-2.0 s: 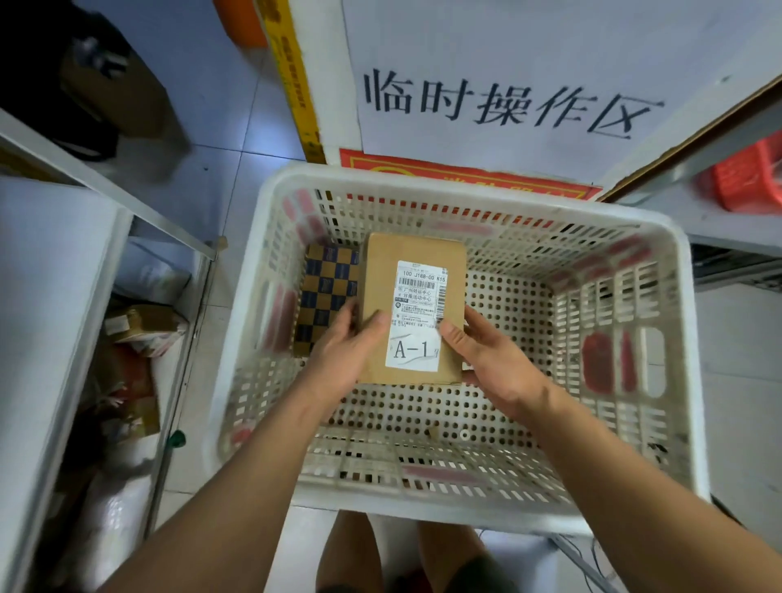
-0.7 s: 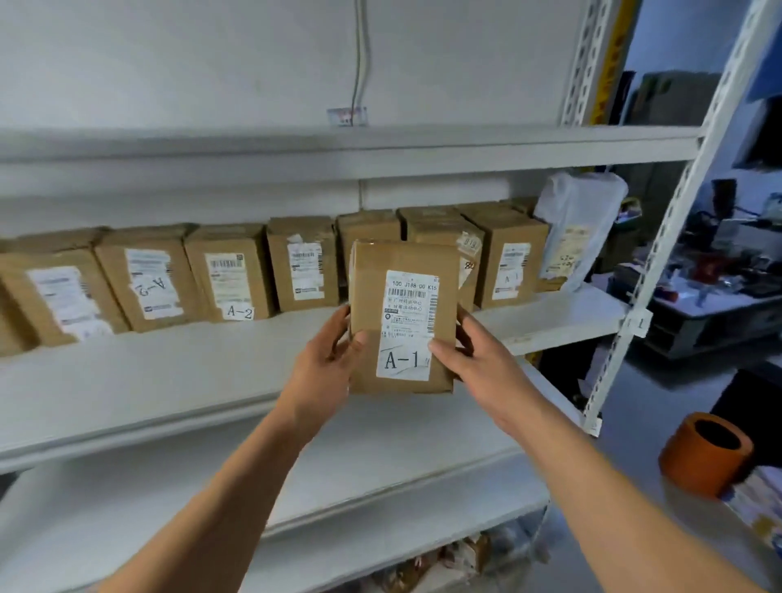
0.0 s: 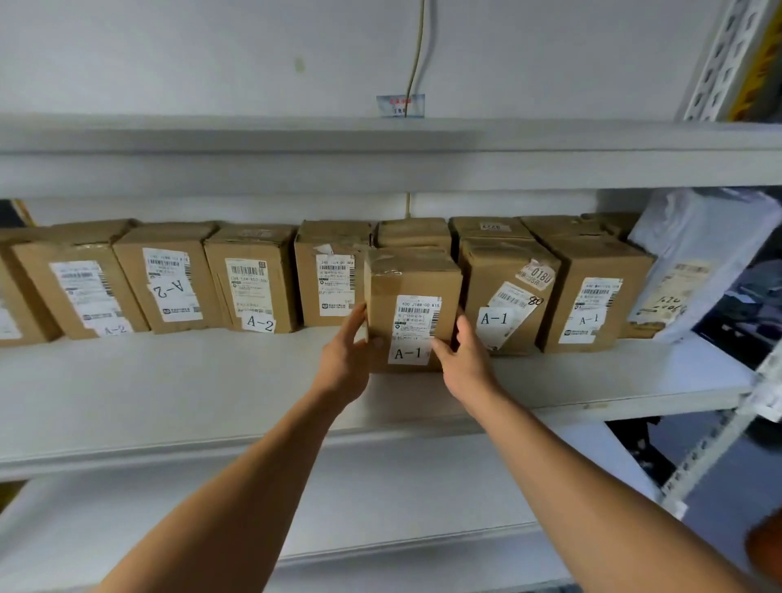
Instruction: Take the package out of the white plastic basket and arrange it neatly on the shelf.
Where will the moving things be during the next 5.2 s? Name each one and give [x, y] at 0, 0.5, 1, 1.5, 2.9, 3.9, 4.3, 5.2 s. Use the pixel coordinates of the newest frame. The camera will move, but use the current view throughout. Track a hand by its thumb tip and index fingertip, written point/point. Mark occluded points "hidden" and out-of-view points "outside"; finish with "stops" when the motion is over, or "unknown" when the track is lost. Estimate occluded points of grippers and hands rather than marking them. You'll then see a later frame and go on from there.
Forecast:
left hand: [375, 342]/[376, 306] [383, 331]/[382, 295] [387, 327]/[382, 295] [434, 387]/[436, 375] outside outside outside outside
right hand: [431, 341]/[443, 310] [441, 331]/[446, 305] [441, 326]/[446, 305] [504, 392]/[504, 371] outside outside outside outside

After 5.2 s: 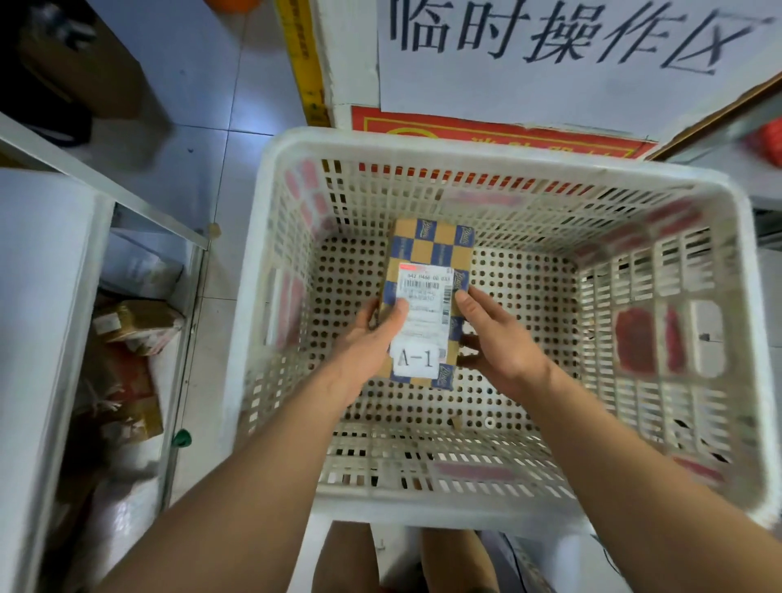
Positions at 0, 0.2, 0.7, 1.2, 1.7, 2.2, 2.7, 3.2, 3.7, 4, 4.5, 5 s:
blue checkered cardboard box: [425, 303] [426, 311] [267, 339] hidden hidden hidden hidden hidden hidden hidden hidden hidden
left hand: [407, 295]/[389, 294] [389, 306]/[384, 293] [163, 360]/[160, 314] unknown
right hand: [457, 299]/[456, 291] [467, 298]/[466, 294] [369, 340]/[340, 259] unknown

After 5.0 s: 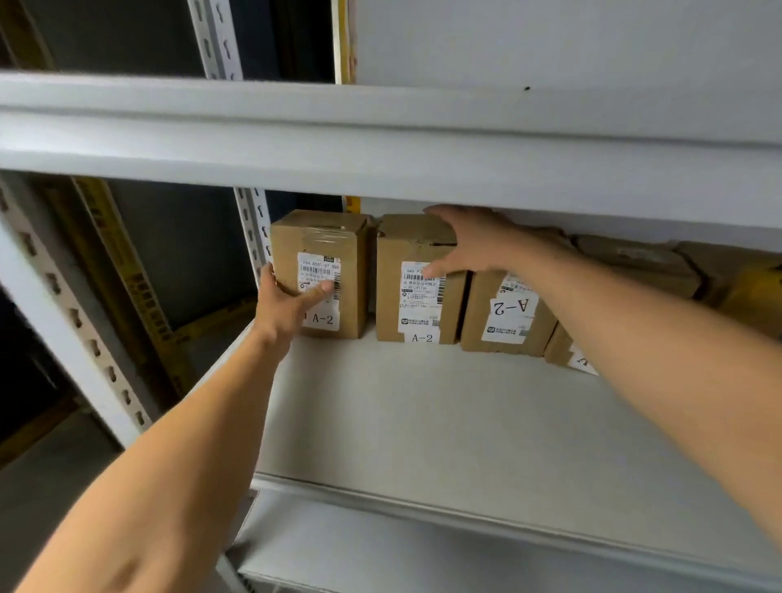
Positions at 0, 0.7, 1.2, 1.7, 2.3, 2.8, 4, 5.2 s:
blue checkered cardboard box: [755, 300] [755, 300] [755, 300] [755, 300] [755, 300] [755, 300] [755, 300] [732, 353]
taped brown box labeled A-2: [320, 275] [325, 278] [315, 293] [310, 293] [301, 285] stops
worn brown box labeled A-2: [419, 280] [414, 288] [407, 306] [414, 305] stops
brown box with upside-down A-2 label: [513, 306] [513, 306] [513, 306] [513, 306] [513, 306] [513, 293] [506, 316] [460, 306]
brown box with cream A-2 label: [629, 275] [629, 275] [629, 275] [629, 275] [629, 275] [619, 313] [637, 344] [635, 340]
left hand: [334, 287]/[295, 263] [321, 300]/[312, 281] [306, 317]/[301, 296] [302, 308]/[276, 285] [556, 289]/[542, 238] [518, 302]/[508, 244] [550, 302]/[546, 230] [748, 421]/[706, 414]
right hand: [421, 279]/[429, 211] [414, 278]/[412, 222] [401, 294]/[407, 241] [431, 302]/[435, 233] [610, 321]/[611, 236] [630, 319]/[622, 236] [666, 336]/[655, 255] outside

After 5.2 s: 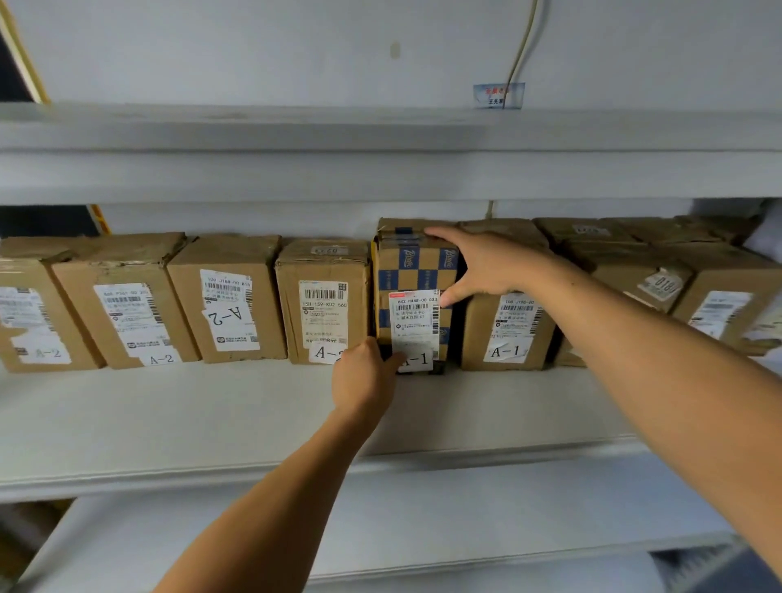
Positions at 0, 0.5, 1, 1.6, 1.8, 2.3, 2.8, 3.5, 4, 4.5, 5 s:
blue checkered cardboard box: [414, 303] [415, 302] [427, 321] stops
white plastic mailer package: [765, 287] [765, 287] [765, 287] [765, 287] [765, 287] [778, 275] [761, 271] [756, 273] [771, 275] [770, 277] [778, 276]
left hand: [403, 351]/[385, 352] [416, 349]/[389, 347] [563, 361]/[536, 359] [699, 361]/[690, 347] [734, 342]/[738, 317] [708, 336]/[751, 302] [664, 351]/[729, 300] [649, 344]/[702, 296] [643, 345]/[699, 291] [633, 336]/[674, 285] [551, 298]/[544, 257]
right hand: [443, 307]/[430, 230] [460, 307]/[471, 220] [662, 298]/[682, 256] outside outside outside [779, 291]/[760, 279] outside [769, 315]/outside [772, 311]/[780, 283] [775, 303]/outside

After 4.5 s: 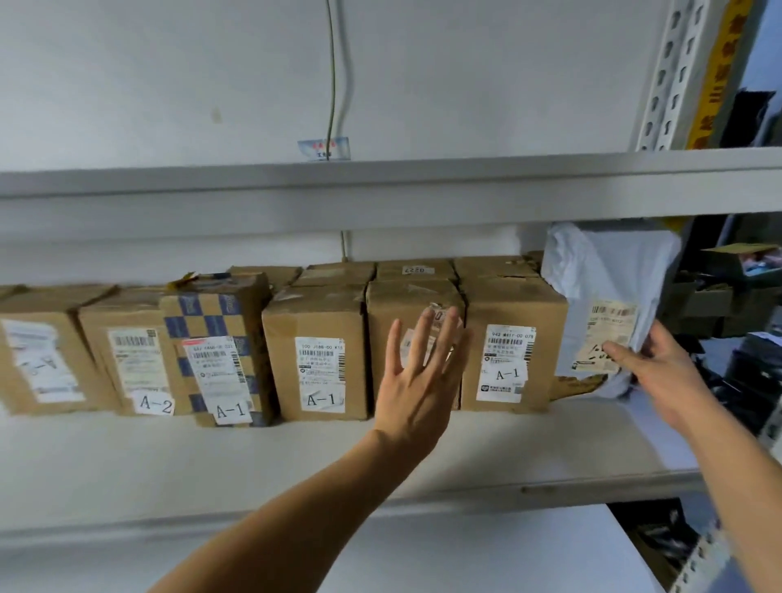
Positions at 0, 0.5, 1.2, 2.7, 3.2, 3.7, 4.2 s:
white plastic mailer package: [607, 311] [604, 309] [597, 313] [604, 294] stops
left hand: [439, 377]/[463, 322] [345, 338]/[337, 297] [388, 329]/[364, 282] [387, 347]/[368, 287] [383, 341]/[367, 277] [323, 345]/[335, 296] [216, 336]/[202, 269]
right hand: [607, 347]/[616, 316] [605, 338]/[607, 313] [590, 339]/[610, 315] [455, 267]/[461, 257] [450, 278]/[454, 269] [459, 338]/[463, 293] [315, 336]/[325, 287]

